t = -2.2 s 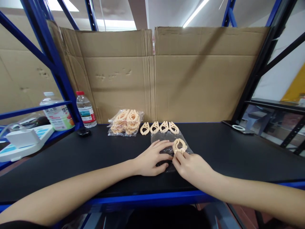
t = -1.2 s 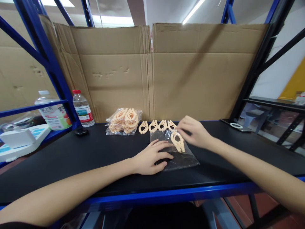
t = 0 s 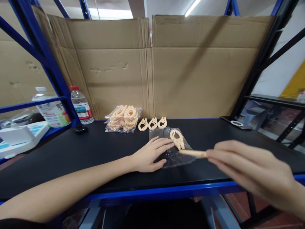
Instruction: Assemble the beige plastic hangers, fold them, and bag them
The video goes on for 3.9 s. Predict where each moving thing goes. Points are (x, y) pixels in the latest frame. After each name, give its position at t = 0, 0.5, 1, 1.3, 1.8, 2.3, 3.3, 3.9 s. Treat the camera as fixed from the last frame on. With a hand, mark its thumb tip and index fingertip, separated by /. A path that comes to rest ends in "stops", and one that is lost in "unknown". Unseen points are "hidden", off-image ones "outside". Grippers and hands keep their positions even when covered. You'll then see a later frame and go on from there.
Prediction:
beige folded plastic hanger: (195, 153) (179, 161) (166, 154) (157, 143) (155, 138) stops
beige folded plastic hanger: (163, 123) (163, 123) (163, 123) (163, 123) (163, 123) (163, 123) hidden (199, 132)
left hand: (165, 162)/(177, 146) (164, 161)/(177, 144) (162, 165)/(179, 148) (161, 165)/(179, 146) (161, 165)/(178, 147) (159, 165)/(178, 147) (163, 159)/(176, 154) (163, 160)/(177, 149)
right hand: (219, 151)/(209, 147) (187, 180)/(179, 175) (171, 166)/(163, 159) (167, 165)/(162, 159) (166, 169)/(166, 168) (162, 174)/(155, 158) unknown

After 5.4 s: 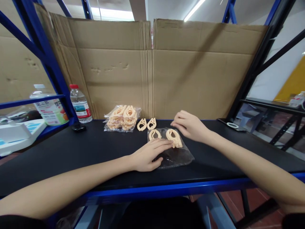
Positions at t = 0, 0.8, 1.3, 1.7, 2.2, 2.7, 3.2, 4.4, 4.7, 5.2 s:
beige folded plastic hanger: (152, 124) (158, 125) (175, 119) (186, 159) (161, 146) (155, 138) stops
beige folded plastic hanger: (142, 125) (142, 125) (142, 125) (142, 125) (142, 125) (142, 125) (142, 125) (152, 122) (166, 116) (178, 155)
left hand: (161, 159)/(176, 147) (160, 160)/(175, 148) (161, 159)/(175, 148) (160, 159)/(175, 143) (159, 159)/(173, 141) (159, 159)/(174, 141) (158, 160)/(173, 142) (160, 159)/(174, 150) (160, 159)/(174, 148) (160, 158)/(175, 143)
right hand: (174, 126)/(171, 129) (165, 125)/(159, 123) (182, 116)/(180, 115) (209, 172)/(194, 170) (165, 155)/(163, 154) (166, 152)/(163, 149) (166, 160)/(158, 150) (160, 122)/(157, 123) (175, 113)/(174, 112) (197, 172)/(189, 174)

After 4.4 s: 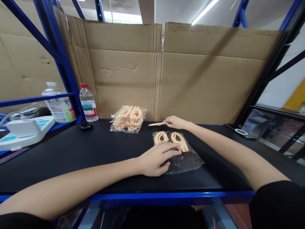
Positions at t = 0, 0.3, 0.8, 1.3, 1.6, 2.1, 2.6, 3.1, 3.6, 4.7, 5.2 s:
beige folded plastic hanger: (159, 124) (175, 119) (193, 161) (180, 139) (179, 141) (177, 141) (176, 141) (173, 138) hidden hidden hidden
clear plastic bag: (176, 152) (177, 152) (177, 150) (175, 150) (179, 152) (176, 146) (173, 143) (169, 142) (161, 139) (155, 143) (157, 136)
left hand: (168, 163)/(183, 155) (168, 163)/(184, 152) (168, 162)/(184, 147) (169, 162)/(184, 148) (163, 153)/(174, 153) (163, 158)/(164, 159) (159, 148)/(163, 147) (157, 158)/(169, 152) (170, 152)/(175, 145) (153, 138)/(158, 134) (157, 132)/(157, 131)
right hand: (167, 124)/(163, 125) (184, 116)/(182, 114) (212, 180)/(202, 181) (186, 148)/(183, 149) (204, 147)/(194, 143) (197, 156)/(198, 158) (191, 146)/(189, 141) (187, 140)/(181, 142) (160, 128)/(157, 128) (153, 154)/(155, 134) (158, 145)/(159, 133)

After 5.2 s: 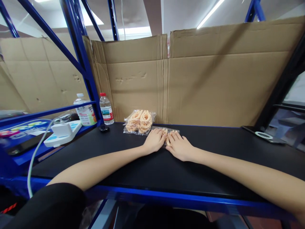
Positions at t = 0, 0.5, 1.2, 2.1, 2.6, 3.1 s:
clear plastic bag: (165, 137) (162, 128) (160, 128) stops
left hand: (165, 134)/(166, 132) (162, 124)/(162, 127) (159, 127)/(161, 122) (164, 150)/(166, 149) stops
right hand: (166, 146)/(167, 135) (164, 133)/(163, 125) (161, 131)/(160, 124) (186, 137)/(183, 136) stops

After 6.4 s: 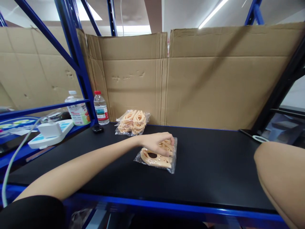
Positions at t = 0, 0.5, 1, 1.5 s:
clear plastic bag: (158, 154) (157, 154) (157, 154) (167, 157)
left hand: (167, 159)/(174, 150) (157, 140)/(165, 130) (157, 153)/(162, 139) (161, 153)/(165, 145)

